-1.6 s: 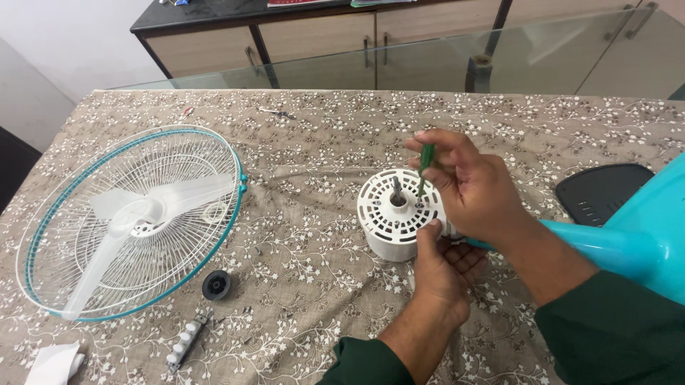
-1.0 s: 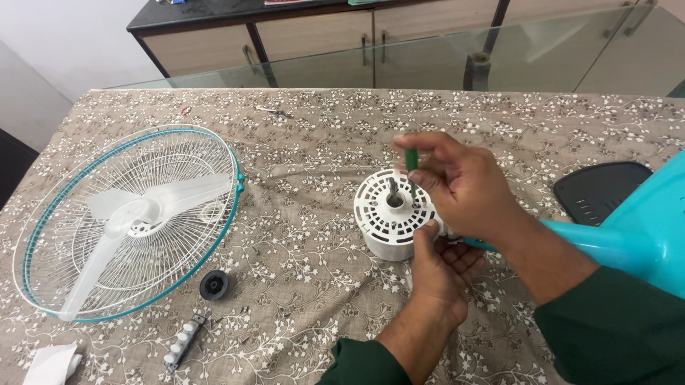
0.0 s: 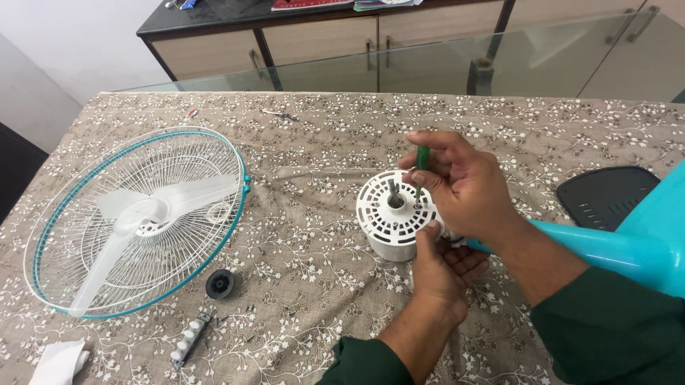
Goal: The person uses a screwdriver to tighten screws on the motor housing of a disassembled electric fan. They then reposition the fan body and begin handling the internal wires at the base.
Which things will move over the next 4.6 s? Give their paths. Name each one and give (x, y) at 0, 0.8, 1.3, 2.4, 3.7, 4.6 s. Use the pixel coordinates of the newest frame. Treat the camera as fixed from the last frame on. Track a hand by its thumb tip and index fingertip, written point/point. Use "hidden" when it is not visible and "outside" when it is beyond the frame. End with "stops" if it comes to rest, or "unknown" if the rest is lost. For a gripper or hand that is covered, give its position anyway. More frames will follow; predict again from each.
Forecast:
green-handled screwdriver: (422, 167) (420, 171) (416, 169) (411, 176) (534, 291) (530, 284)
turquoise fan body with white motor: (573, 242) (576, 246) (584, 246) (573, 242) (562, 238) (550, 242)
left hand: (433, 223)/(464, 233) (433, 224)/(466, 233) (435, 222)/(465, 232) (430, 222)/(465, 230) (423, 213)/(459, 222) (463, 245)/(462, 198)
right hand: (413, 178)/(410, 138) (406, 180)/(409, 145) (414, 179)/(404, 145) (406, 183)/(401, 148) (584, 223)/(540, 236) (561, 223)/(540, 237)

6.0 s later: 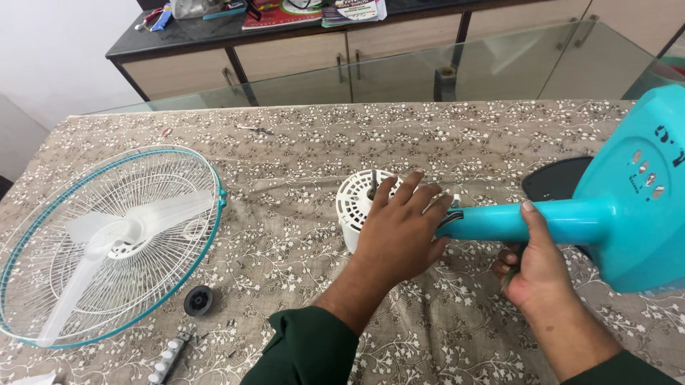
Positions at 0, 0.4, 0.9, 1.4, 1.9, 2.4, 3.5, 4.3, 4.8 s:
left hand: (442, 241)/(447, 197) (449, 235)/(451, 215) (476, 198)/(453, 189) (446, 208)/(459, 209) (450, 204)/(442, 196) (463, 195)/(451, 199) (439, 201)/(458, 203) (446, 206)/(445, 204) (460, 188)/(440, 196)
right hand: (527, 206)/(522, 224) (530, 208)/(517, 227) (525, 214)/(520, 231) (525, 215)/(519, 230) (530, 216)/(517, 234) (530, 217)/(517, 233) (525, 217)/(510, 235) stops

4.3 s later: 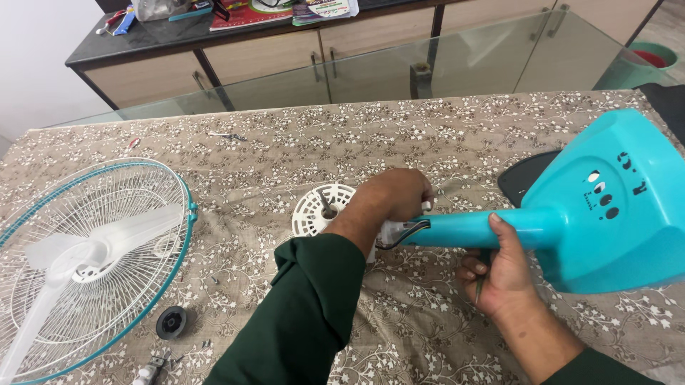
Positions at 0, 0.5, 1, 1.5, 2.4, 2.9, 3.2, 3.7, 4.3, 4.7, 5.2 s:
green-handled screwdriver: (482, 274) (482, 274) (482, 275) (477, 275) (475, 275) (477, 275) (477, 273) (474, 273) (450, 303) (425, 256) (377, 195)
turquoise fan body with white motor: (492, 229) (492, 229) (493, 231) (489, 230) (489, 231) (489, 230) (488, 230) (482, 231) (492, 242) (492, 242) (481, 243)
left hand: (418, 211)/(418, 208) (431, 193)/(413, 200) (424, 205)/(421, 213) (427, 202)/(408, 206) (413, 203)/(412, 205) (425, 197)/(417, 203) (412, 208)/(431, 199) (415, 204)/(409, 203) (436, 168)/(436, 152) (303, 193)/(281, 164) (348, 250)/(314, 192)
right hand: (495, 217)/(482, 235) (495, 217)/(481, 234) (494, 218)/(480, 236) (494, 218)/(478, 233) (492, 219)/(474, 235) (492, 218)/(478, 235) (490, 216)/(474, 235) (487, 215)/(468, 238) (450, 242)/(433, 267) (416, 232)/(413, 215) (368, 185)/(382, 169)

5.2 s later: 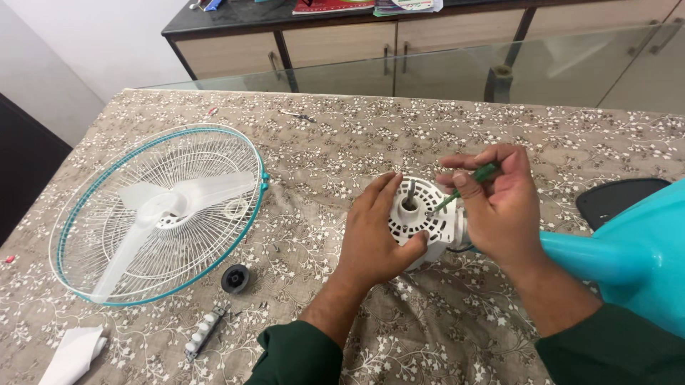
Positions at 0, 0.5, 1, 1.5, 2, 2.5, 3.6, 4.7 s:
green-handled screwdriver: (466, 186) (447, 176) (439, 175) (459, 183) hidden hidden (625, 171) (463, 261)
turquoise fan body with white motor: (567, 255) (561, 253) (558, 251) (561, 252) (564, 250) (547, 224) (502, 166) (437, 213)
left hand: (421, 236)/(396, 175) (422, 238)/(399, 181) (421, 236)/(406, 187) (428, 236)/(392, 176) (439, 259)/(352, 205) (426, 225)/(362, 168) (384, 152)/(350, 135) (378, 241)/(383, 210)
right hand: (458, 175)/(477, 161) (438, 189)/(452, 139) (432, 191)/(444, 145) (445, 187)/(467, 151) (512, 272)/(517, 202) (511, 243)/(499, 196) (586, 172)/(628, 158) (427, 274)/(440, 257)

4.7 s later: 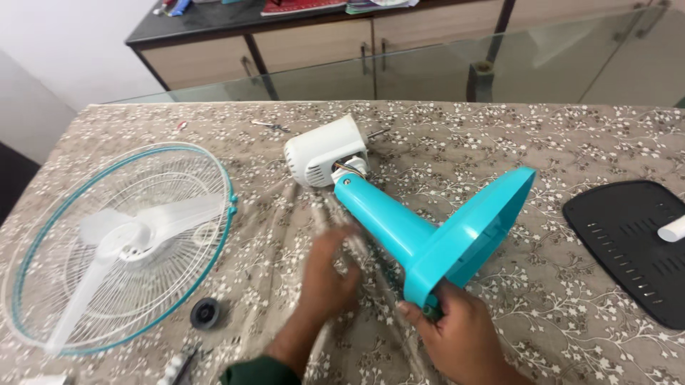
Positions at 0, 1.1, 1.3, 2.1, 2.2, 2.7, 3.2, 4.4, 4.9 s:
green-handled screwdriver: (433, 312) (470, 314) (542, 330) stops
turquoise fan body with white motor: (412, 233) (349, 253) (350, 255) (352, 255) (352, 255) (352, 255) (355, 251) stops
left hand: (352, 265)/(354, 232) (341, 340)/(325, 308) (343, 341)/(322, 313) (354, 365)/(342, 351) (370, 355)/(361, 341) (376, 315)/(387, 323) (375, 293)/(384, 292) (370, 277)/(380, 285) (374, 280)/(382, 291)
right hand: (403, 303)/(418, 282) (459, 314)/(470, 295) (406, 334)/(411, 319) (384, 344)/(381, 352) (382, 345)/(387, 357) (383, 346)/(388, 356) (394, 345)/(398, 362) (401, 348)/(397, 347) (394, 340)/(387, 326)

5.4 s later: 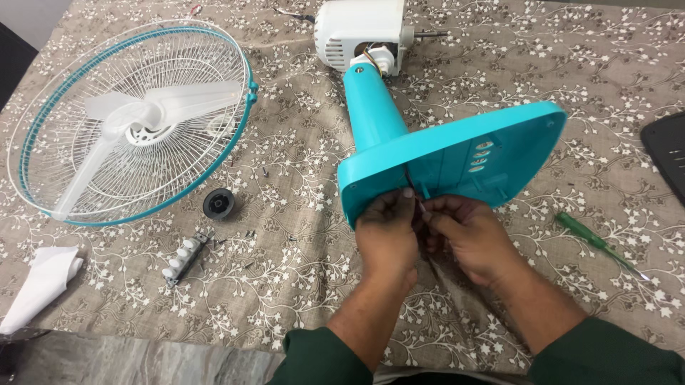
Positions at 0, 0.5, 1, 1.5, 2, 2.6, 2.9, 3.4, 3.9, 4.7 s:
left hand: (406, 192)/(413, 197) (415, 193)/(412, 200) (406, 193)/(413, 197) (409, 194)/(422, 198) (417, 204)/(430, 204) (438, 213)/(451, 215) (437, 212)/(450, 215) (433, 209)/(445, 217) stops
right hand: (427, 216)/(420, 213) (431, 216)/(426, 217) (429, 220)/(421, 219) (434, 214)/(429, 204) (447, 244)/(443, 231) (440, 183)/(444, 200) (437, 187)/(441, 199) (438, 194)/(436, 200) (448, 189)/(446, 183) (440, 187)/(447, 193)

